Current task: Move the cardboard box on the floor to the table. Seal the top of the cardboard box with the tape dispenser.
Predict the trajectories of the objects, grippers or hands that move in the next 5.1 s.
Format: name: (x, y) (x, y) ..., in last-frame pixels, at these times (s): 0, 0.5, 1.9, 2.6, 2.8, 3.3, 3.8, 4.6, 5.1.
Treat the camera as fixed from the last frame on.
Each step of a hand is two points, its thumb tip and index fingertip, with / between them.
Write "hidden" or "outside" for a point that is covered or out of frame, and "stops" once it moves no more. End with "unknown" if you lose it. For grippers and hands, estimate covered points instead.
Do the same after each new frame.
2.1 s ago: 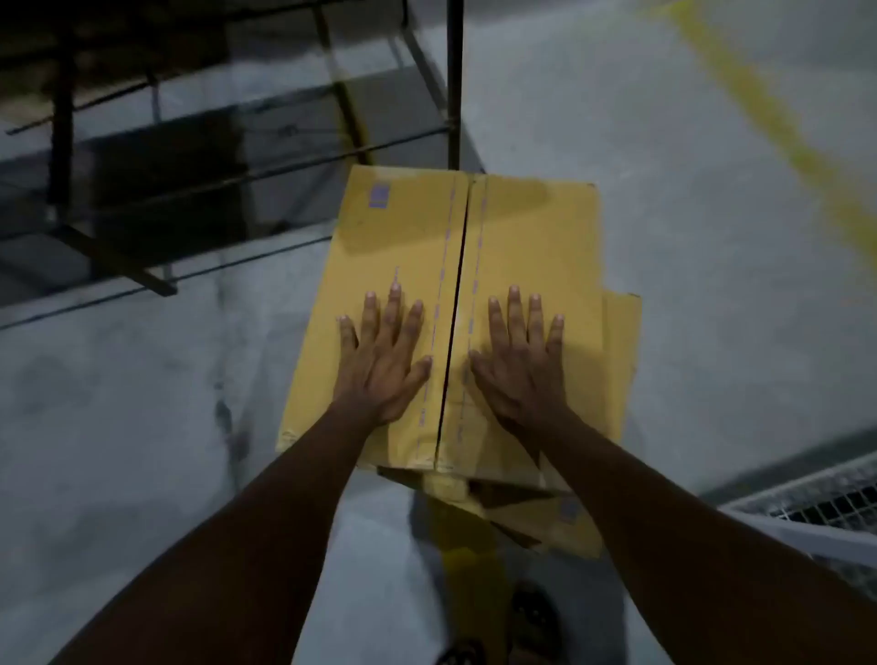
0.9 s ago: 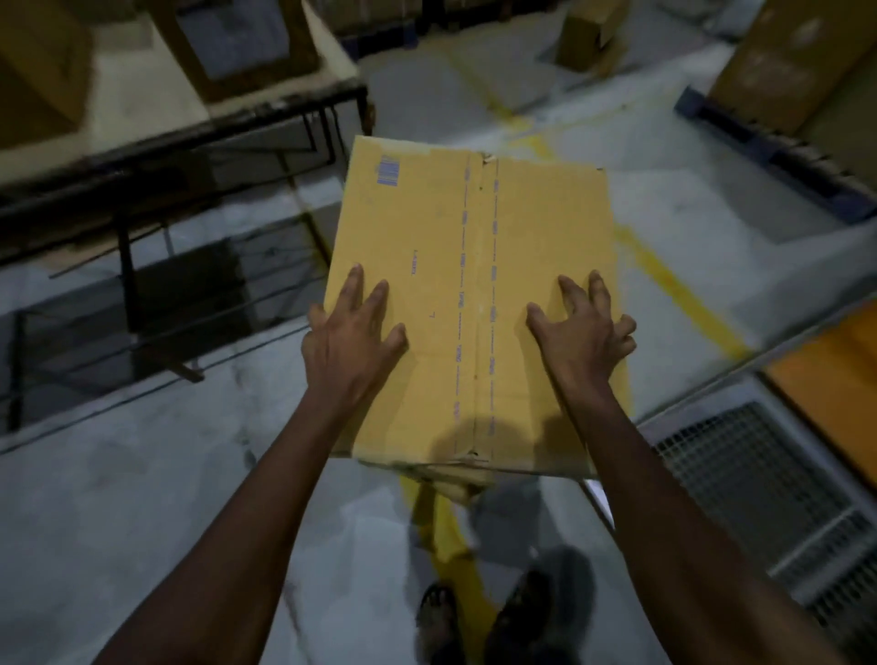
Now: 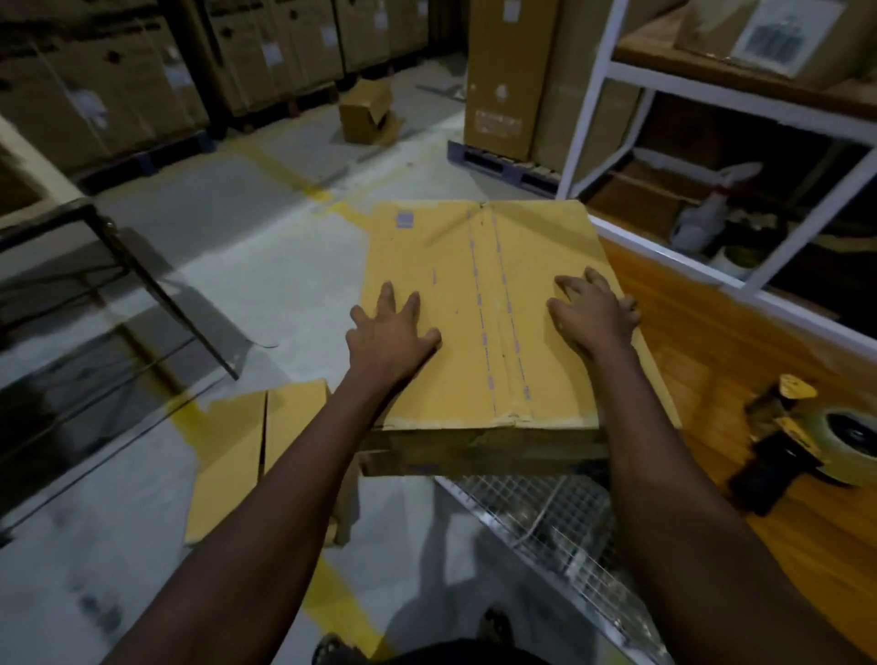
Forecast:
yellow-brown cardboard box: (500, 329) (495, 330) (579, 303) (570, 301) (580, 312) (581, 325) (711, 386) (731, 395) (731, 395)
yellow and black tape dispenser: (809, 441) (809, 441) (864, 452) outside outside (712, 206) (713, 198) (758, 184) (758, 181)
left hand: (437, 333)/(413, 295) (548, 431)/(556, 355) (786, 359)/(726, 311) (672, 299)/(673, 270) (601, 273)/(611, 247) (530, 252)/(545, 226) (607, 308)/(611, 281) (663, 253)/(681, 224) (688, 249)/(690, 254)
right hand: (551, 304)/(558, 284) (620, 331)/(625, 315) (866, 513)/outside outside outside (730, 271)/(764, 258) (738, 267)/(767, 254) (782, 257)/(816, 235) (778, 254)/(812, 238)

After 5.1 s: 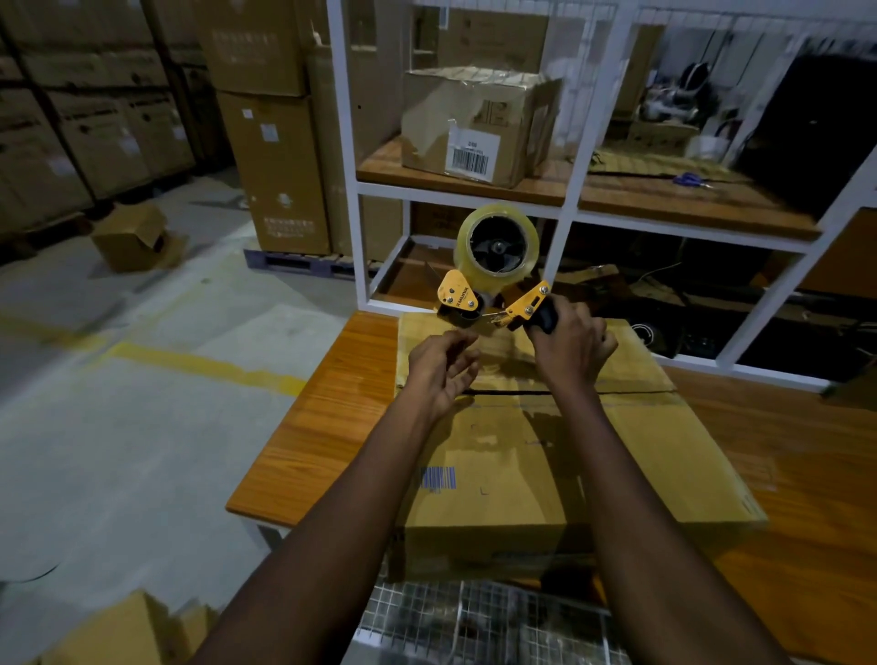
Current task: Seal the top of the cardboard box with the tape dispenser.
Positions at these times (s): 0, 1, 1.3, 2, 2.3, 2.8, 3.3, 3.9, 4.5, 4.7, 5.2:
yellow and black tape dispenser: (495, 271) (494, 293) (491, 303) (472, 326) (463, 346) (466, 355) (466, 355) (466, 355) (467, 361) (485, 358) (547, 360)
left hand: (468, 337)/(472, 339) (459, 363)/(453, 344) (400, 380)/(399, 361) (381, 378)/(380, 379) (378, 382)/(377, 387) (394, 390)/(384, 397) (394, 420)/(389, 406) (410, 410)/(388, 364) (413, 403)/(401, 363) (407, 406)/(407, 368) (458, 394)/(438, 355)
right hand: (532, 320)/(548, 301) (532, 340)/(546, 319) (529, 351)/(541, 329) (504, 371)/(515, 342) (494, 381)/(506, 352) (498, 389)/(506, 352) (497, 388)/(506, 353) (494, 384)/(506, 358) (505, 380)/(512, 362) (524, 381)/(532, 360) (591, 391)/(598, 364)

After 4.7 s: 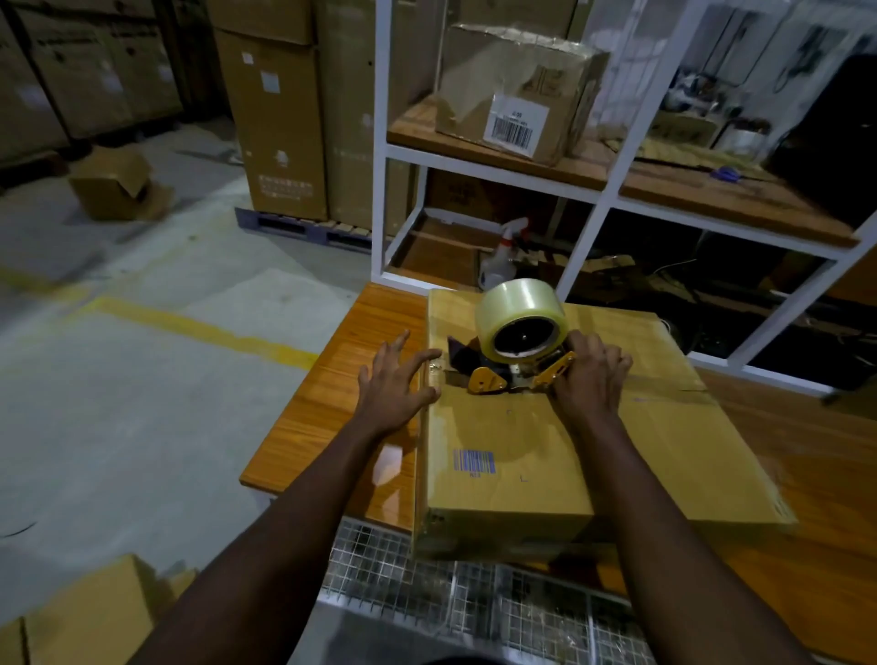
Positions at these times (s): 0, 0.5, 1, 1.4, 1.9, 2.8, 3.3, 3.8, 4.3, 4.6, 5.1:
yellow-brown cardboard box: (582, 425) (582, 429) (563, 424) (574, 429) (488, 416) (507, 424) (497, 423) (504, 416) (500, 414) (496, 415) (491, 413)
yellow and black tape dispenser: (518, 343) (579, 349) (641, 357) (669, 362) (598, 360) (705, 390) (696, 390) (718, 421) (678, 431) (681, 429) (693, 443)
left hand: (440, 388)/(437, 348) (494, 379)/(471, 337) (505, 393)/(478, 347) (530, 401)/(502, 355) (529, 394)/(514, 359) (621, 438)/(579, 380) (674, 449)/(618, 384) (662, 447)/(610, 381) (662, 451)/(614, 385) (665, 451)/(614, 385) (673, 450)/(612, 384)
right hand: (558, 370)/(568, 349) (622, 385)/(632, 357) (685, 388)/(699, 361) (716, 405)/(723, 372) (634, 414)/(661, 377) (746, 450)/(758, 410) (737, 449)/(747, 414) (756, 477)/(769, 449) (708, 486)/(715, 463) (705, 494)/(717, 467) (685, 502)/(695, 496)

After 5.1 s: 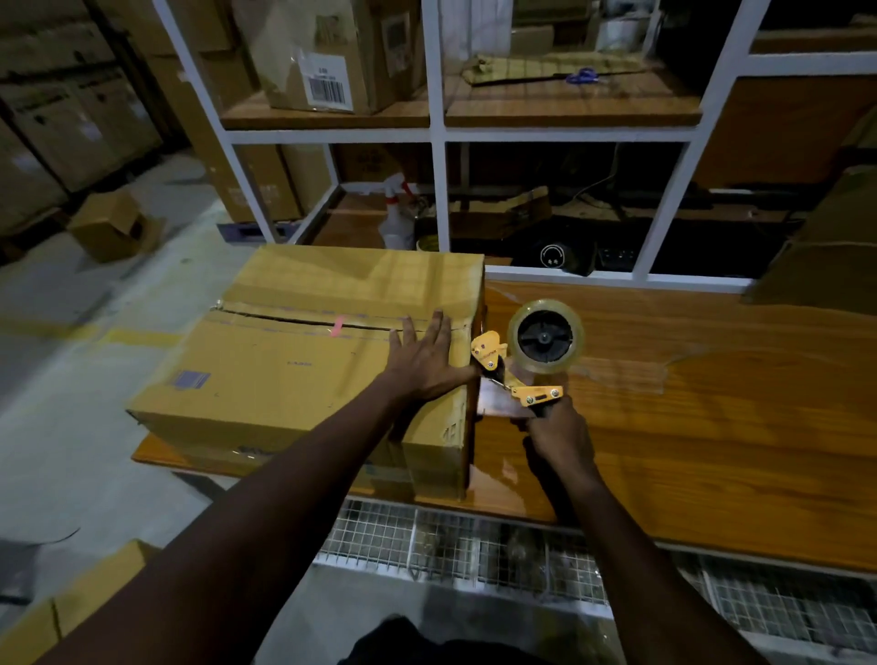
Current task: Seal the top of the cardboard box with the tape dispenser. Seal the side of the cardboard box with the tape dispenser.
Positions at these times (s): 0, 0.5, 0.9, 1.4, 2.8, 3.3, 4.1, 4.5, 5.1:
yellow-brown cardboard box: (322, 363) (324, 363) (322, 361) (314, 362) (309, 351) (336, 358) (396, 368) (399, 379) (456, 395)
yellow and black tape dispenser: (534, 359) (560, 341) (516, 340) (512, 351) (492, 234) (337, 236) (338, 237) (365, 245) (421, 300)
left hand: (479, 368)/(445, 317) (480, 367)/(462, 315) (476, 368)/(459, 315) (469, 364)/(452, 310) (440, 321)/(431, 288) (248, 301)/(243, 275) (264, 376)/(281, 312) (298, 418)/(303, 353) (401, 487)/(378, 412)
right hand: (526, 417)/(542, 410) (591, 393)/(601, 376) (556, 385)/(564, 358) (508, 411)/(531, 391) (531, 292)/(540, 279) (381, 286)/(384, 269) (370, 293)/(375, 276) (394, 296)/(406, 286) (468, 341)/(474, 347)

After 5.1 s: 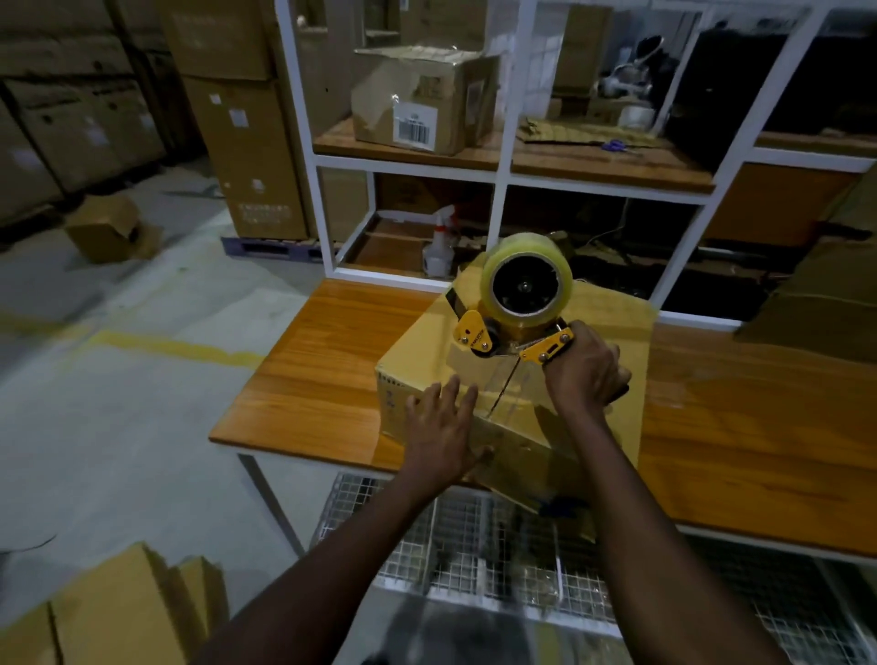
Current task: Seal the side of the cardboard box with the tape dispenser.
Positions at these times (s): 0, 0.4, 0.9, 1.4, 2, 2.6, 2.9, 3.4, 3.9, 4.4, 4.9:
yellow-brown cardboard box: (528, 391) (526, 397) (518, 378) (509, 361) (496, 360) (496, 360) (496, 360) (496, 360) (490, 354) (498, 351) (503, 357)
yellow and black tape dispenser: (521, 304) (509, 306) (474, 298) (466, 279) (463, 268) (456, 300) (452, 321) (458, 329) (460, 340) stops
left hand: (491, 462)/(466, 399) (428, 402)/(429, 350) (429, 398)/(417, 348) (422, 372)/(422, 348) (420, 335)/(425, 340) (386, 359)/(386, 362) (380, 362)/(379, 370) (372, 374)/(370, 381) (388, 387)/(380, 394) (414, 437)/(394, 386) (411, 413)/(401, 362)
right hand: (560, 339)/(564, 344) (552, 339)/(556, 346) (524, 332)/(524, 335) (514, 316)/(511, 323) (505, 306)/(502, 317) (492, 332)/(495, 348) (484, 352)/(490, 360) (495, 357)/(495, 367) (496, 365)/(502, 365) stops

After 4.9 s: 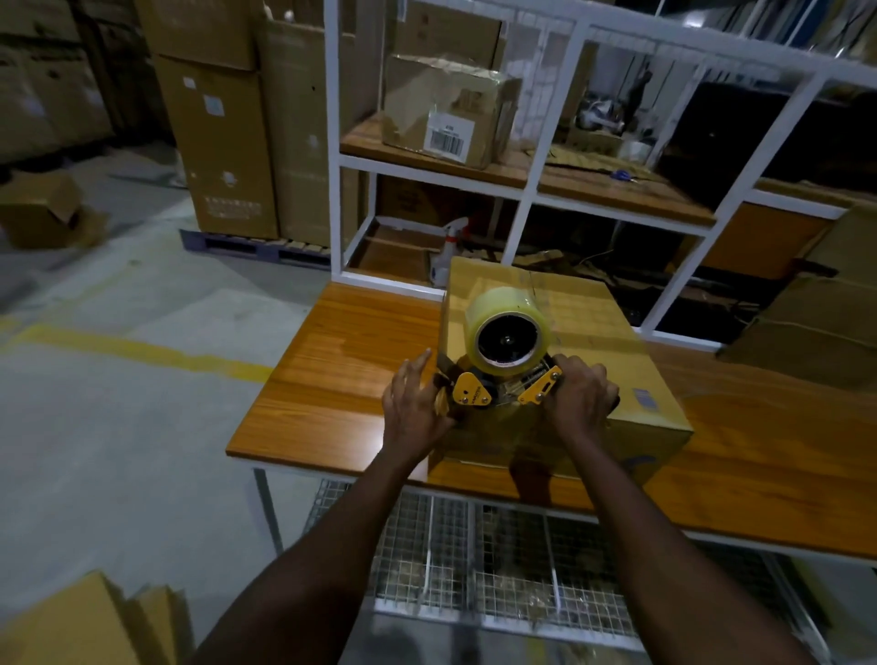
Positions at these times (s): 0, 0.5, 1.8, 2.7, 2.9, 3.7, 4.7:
yellow-brown cardboard box: (555, 370) (563, 374) (616, 379) (641, 386) (642, 386) (643, 385) (598, 376)
yellow and black tape dispenser: (504, 354) (562, 363) (626, 379) (703, 394) (720, 400) (717, 426) (777, 435)
left hand: (458, 425)/(447, 373) (469, 411)/(446, 390) (591, 444)/(541, 386) (666, 456)/(615, 395) (669, 452)/(613, 395) (708, 460)/(652, 401) (712, 466)/(690, 421)
right hand: (555, 380)/(555, 377) (611, 392)/(614, 388) (681, 402)/(682, 400) (743, 423)/(743, 421) (758, 431)/(760, 430) (740, 459)/(743, 461) (797, 475)/(801, 482)

